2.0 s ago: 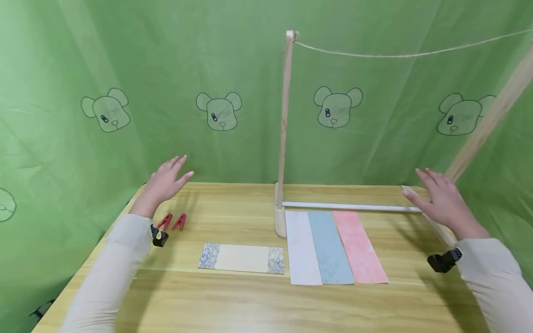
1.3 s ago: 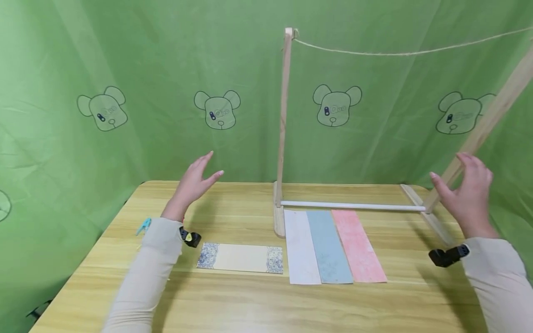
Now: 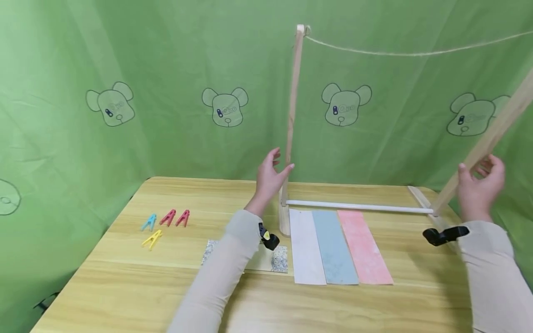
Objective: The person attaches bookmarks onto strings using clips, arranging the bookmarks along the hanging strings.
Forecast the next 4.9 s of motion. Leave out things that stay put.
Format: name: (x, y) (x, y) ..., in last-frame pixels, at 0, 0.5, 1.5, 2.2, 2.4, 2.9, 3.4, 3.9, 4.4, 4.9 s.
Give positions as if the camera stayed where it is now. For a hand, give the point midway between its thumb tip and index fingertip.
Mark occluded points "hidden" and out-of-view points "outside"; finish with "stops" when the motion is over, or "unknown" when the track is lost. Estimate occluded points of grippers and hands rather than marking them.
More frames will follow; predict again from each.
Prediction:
wooden rack with string: (359, 206) (360, 207) (335, 206) (314, 205) (307, 204) (295, 204) stops
left hand: (298, 156) (302, 157) (275, 160) (253, 159) (247, 160) (233, 159) (233, 159) (232, 160) (226, 169) (205, 180)
right hand: (480, 159) (478, 170) (447, 170) (419, 170) (413, 169) (397, 169) (397, 168) (396, 167) (398, 178) (399, 204)

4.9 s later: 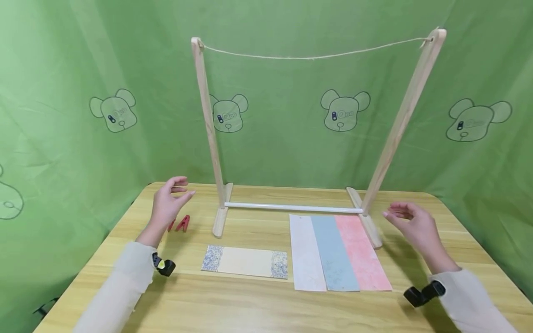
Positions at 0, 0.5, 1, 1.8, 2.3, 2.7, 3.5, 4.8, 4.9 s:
pink bookmark: (362, 253) (362, 253) (362, 253) (360, 250) (358, 250) (358, 251) (360, 246) (351, 172) (351, 169)
light blue clothespin: (152, 227) (152, 227) (152, 227) (152, 227) (152, 224) (151, 225) (157, 220) (194, 185) (197, 180)
left hand: (205, 185) (189, 195) (178, 203) (166, 216) (167, 226) (166, 229) (168, 221) (204, 178) (208, 174)
right hand: (398, 209) (392, 234) (385, 252) (378, 258) (378, 259) (383, 254) (385, 246) (378, 189) (378, 186)

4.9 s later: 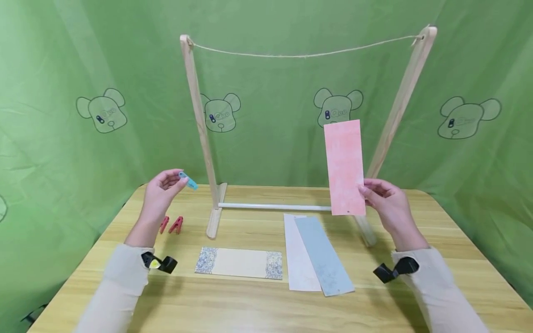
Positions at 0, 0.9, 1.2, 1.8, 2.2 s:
pink bookmark: (345, 167) (352, 142) (353, 134) (354, 123) (354, 117)
light blue clothespin: (189, 181) (230, 141) (240, 127) (269, 93) (299, 57)
left hand: (200, 175) (242, 133) (252, 118) (285, 82) (314, 47)
right hand: (372, 184) (378, 163) (378, 156) (378, 144) (377, 140)

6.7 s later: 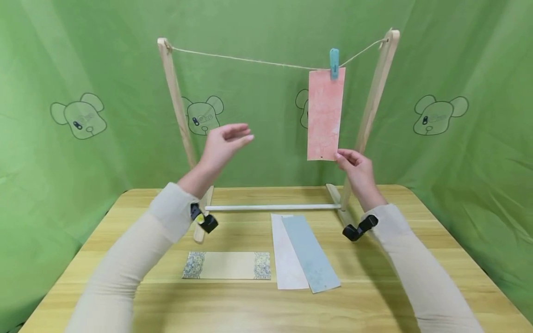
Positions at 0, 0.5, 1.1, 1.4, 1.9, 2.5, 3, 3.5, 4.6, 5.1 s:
blue-gray bookmark: (311, 253) (311, 253) (311, 253) (311, 253) (311, 253) (311, 253) (311, 252) (310, 251) (310, 247) (308, 229)
yellow clothespin: hidden hidden hidden hidden (131, 253) (131, 253) (131, 253) (132, 254) (128, 253) (133, 236)
left hand: (264, 132) (220, 173) (189, 195) (178, 204) (165, 215) (150, 227) (144, 238) (146, 247) (142, 256) (144, 239)
right hand: (346, 153) (344, 173) (344, 198) (340, 212) (335, 230) (330, 241) (327, 244) (326, 245) (331, 241) (330, 227)

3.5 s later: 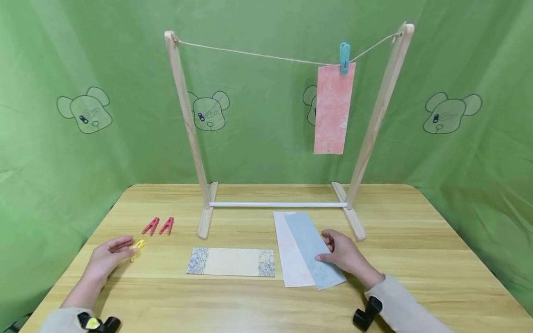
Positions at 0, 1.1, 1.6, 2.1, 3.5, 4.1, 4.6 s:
blue-gray bookmark: (315, 250) (315, 246) (313, 228) (308, 203) (296, 151) (295, 137) (297, 127)
yellow clothespin: (137, 249) (133, 248) (138, 231) (155, 212) (219, 137) (239, 98) (265, 62)
left hand: (151, 242) (147, 251) (149, 234) (166, 215) (226, 131) (248, 88) (274, 52)
right hand: (332, 244) (336, 240) (336, 226) (334, 207) (322, 160) (320, 146) (321, 137)

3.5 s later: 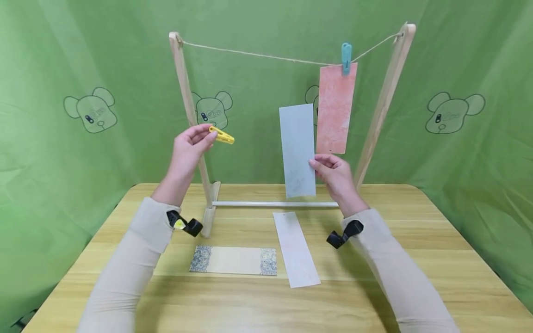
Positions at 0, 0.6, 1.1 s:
blue-gray bookmark: (298, 151) (297, 136) (299, 126)
yellow clothespin: (222, 136) (241, 98) (267, 62)
left hand: (229, 131) (250, 88) (276, 52)
right hand: (324, 159) (322, 145) (322, 137)

